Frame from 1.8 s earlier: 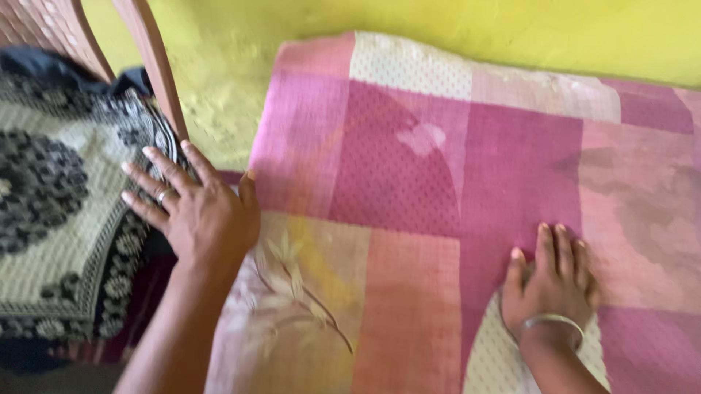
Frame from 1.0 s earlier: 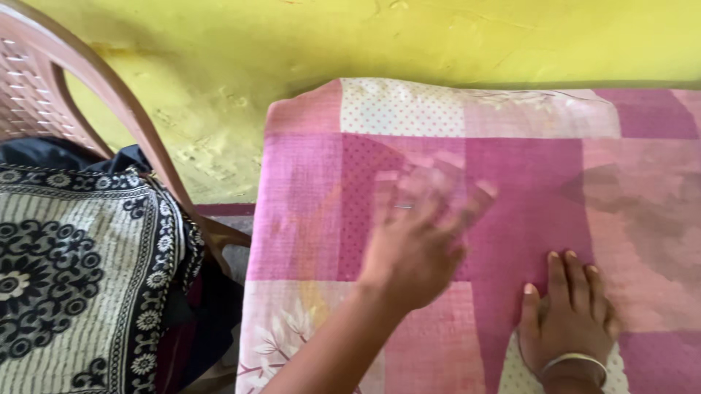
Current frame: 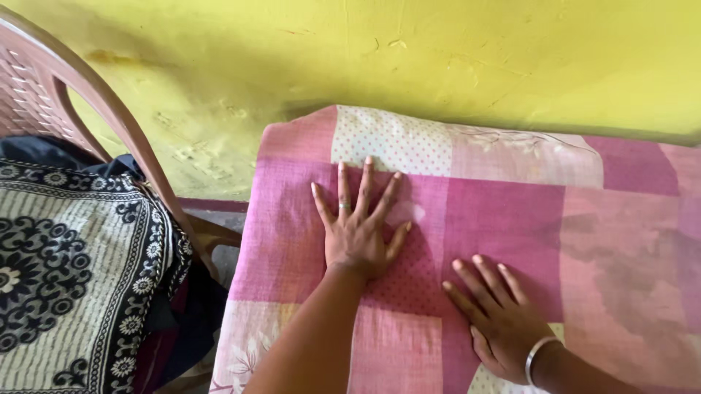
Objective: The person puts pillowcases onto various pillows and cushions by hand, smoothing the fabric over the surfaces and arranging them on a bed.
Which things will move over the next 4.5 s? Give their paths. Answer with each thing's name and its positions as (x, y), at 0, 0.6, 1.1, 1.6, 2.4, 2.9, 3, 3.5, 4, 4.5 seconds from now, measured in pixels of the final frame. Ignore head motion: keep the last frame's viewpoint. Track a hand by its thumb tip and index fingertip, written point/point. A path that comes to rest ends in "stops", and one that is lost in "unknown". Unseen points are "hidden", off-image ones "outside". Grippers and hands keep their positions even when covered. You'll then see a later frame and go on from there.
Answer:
pink patchwork bedsheet: (466, 274) (466, 274) (466, 274) (466, 274) (402, 214) (424, 233) (432, 235) (438, 227) (440, 223) (443, 231)
left hand: (409, 224)/(399, 172) (399, 217)/(394, 170) (398, 219)/(391, 168) (449, 224)/(461, 174) (296, 121)/(297, 124) (338, 109)/(355, 122) (340, 118)/(356, 132) (332, 134)/(327, 136) (304, 92)/(308, 102) (372, 143)/(348, 128)
right hand: (471, 325)/(451, 281) (582, 188)/(600, 155) (647, 176)/(664, 157) (593, 203)/(616, 180) (350, 121)/(367, 120) (399, 136)/(395, 145) (405, 150)/(401, 157) (392, 110)/(394, 105) (413, 134)/(422, 123) (519, 157)/(532, 152)

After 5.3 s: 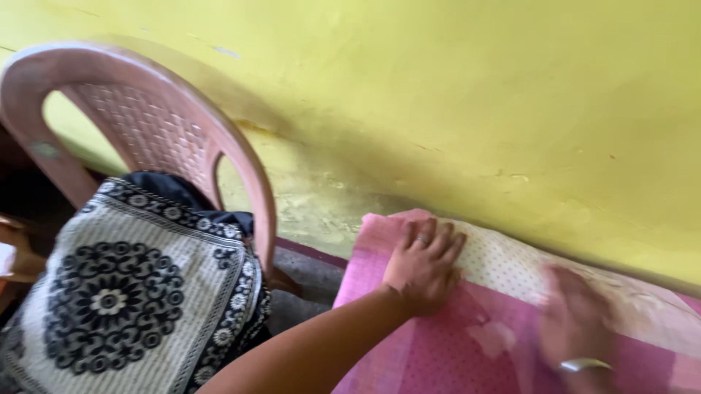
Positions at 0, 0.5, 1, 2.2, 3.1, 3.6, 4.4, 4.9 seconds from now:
black and white patterned pillowcase: (108, 302) (108, 302) (108, 302) (108, 302) (132, 289) (111, 281) (345, 249) outside
left hand: (465, 271)/(462, 231) (415, 264)/(405, 227) (405, 284)/(408, 241) (80, 316)/(32, 323) (21, 327)/(22, 335) outside (235, 91)/(241, 84) outside
right hand: (542, 296)/(550, 264) (495, 263)/(513, 230) (549, 256)/(558, 271) (196, 259)/(172, 222) (223, 238)/(228, 223) (214, 212)/(220, 198) (512, 203)/(521, 179) outside

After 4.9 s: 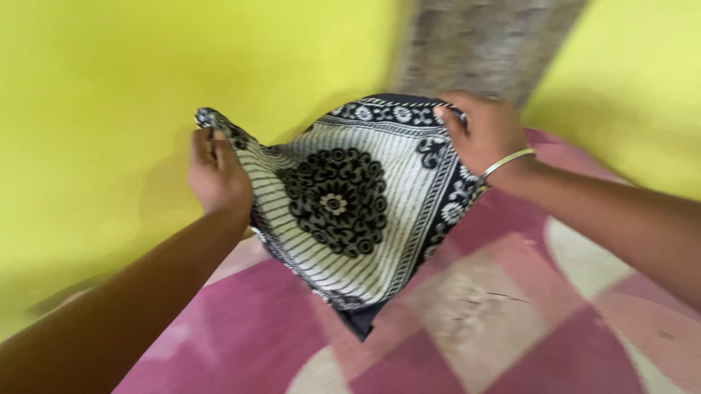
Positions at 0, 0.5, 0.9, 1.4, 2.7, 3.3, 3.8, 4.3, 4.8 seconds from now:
black and white patterned pillowcase: (334, 204) (578, 183) (635, 197) (591, 278) stops
left hand: (218, 135)/(220, 133) (466, 128)/(455, 123) (544, 141)/(525, 124) (618, 295)/(617, 259) (313, 231)/(320, 202) outside outside outside outside
right hand: (436, 111)/(442, 98) outside outside (640, 261)/(662, 246) (471, 214)/(467, 176) outside outside outside outside

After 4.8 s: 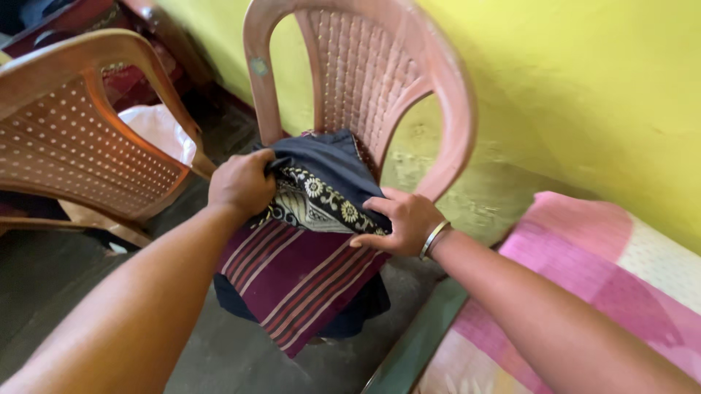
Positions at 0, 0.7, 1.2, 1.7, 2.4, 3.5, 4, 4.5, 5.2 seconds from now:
black and white patterned pillowcase: (315, 186) (695, 158) hidden hidden outside outside stops
left hand: (274, 172)/(276, 159) outside unknown
right hand: (359, 240)/(370, 208) outside unknown

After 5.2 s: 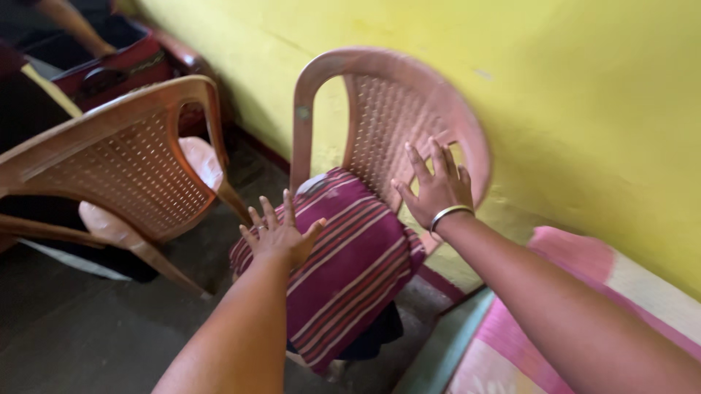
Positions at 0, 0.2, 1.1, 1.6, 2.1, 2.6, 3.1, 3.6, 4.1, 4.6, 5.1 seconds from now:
maroon striped cushion: (334, 263) (334, 263) (333, 265) (339, 261) (368, 237) (599, 320) outside outside outside outside outside
left hand: (325, 220)/(284, 190) (309, 221)/(269, 205) (291, 245)/(247, 267) (290, 227)/(244, 235) (322, 180)/(261, 168) (664, 203)/(602, 163) unknown
right hand: (397, 183)/(411, 143) (381, 201)/(396, 170) (365, 235)/(399, 206) (376, 240)/(403, 217) (426, 235)/(467, 219) outside unknown

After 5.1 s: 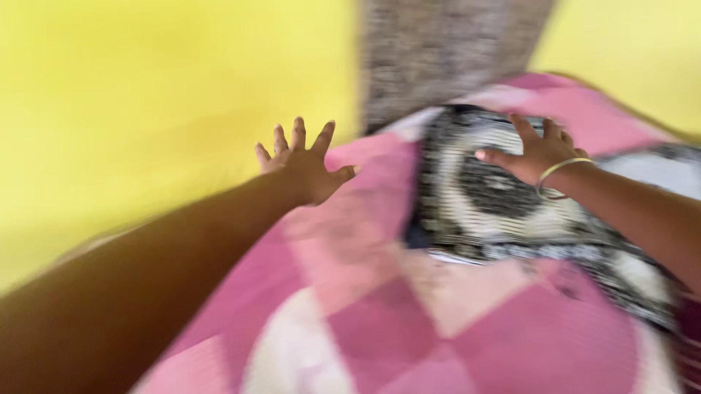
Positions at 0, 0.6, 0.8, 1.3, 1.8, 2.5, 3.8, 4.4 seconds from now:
maroon striped cushion: outside outside outside outside outside outside (151, 209) (366, 264)
left hand: (356, 170)/(329, 123) outside outside outside outside outside outside (275, 198)/(175, 180)
right hand: (478, 157)/(512, 114) outside outside outside/(10, 372) outside/(38, 377) outside (271, 167)/(323, 85) (450, 226)/(528, 147)

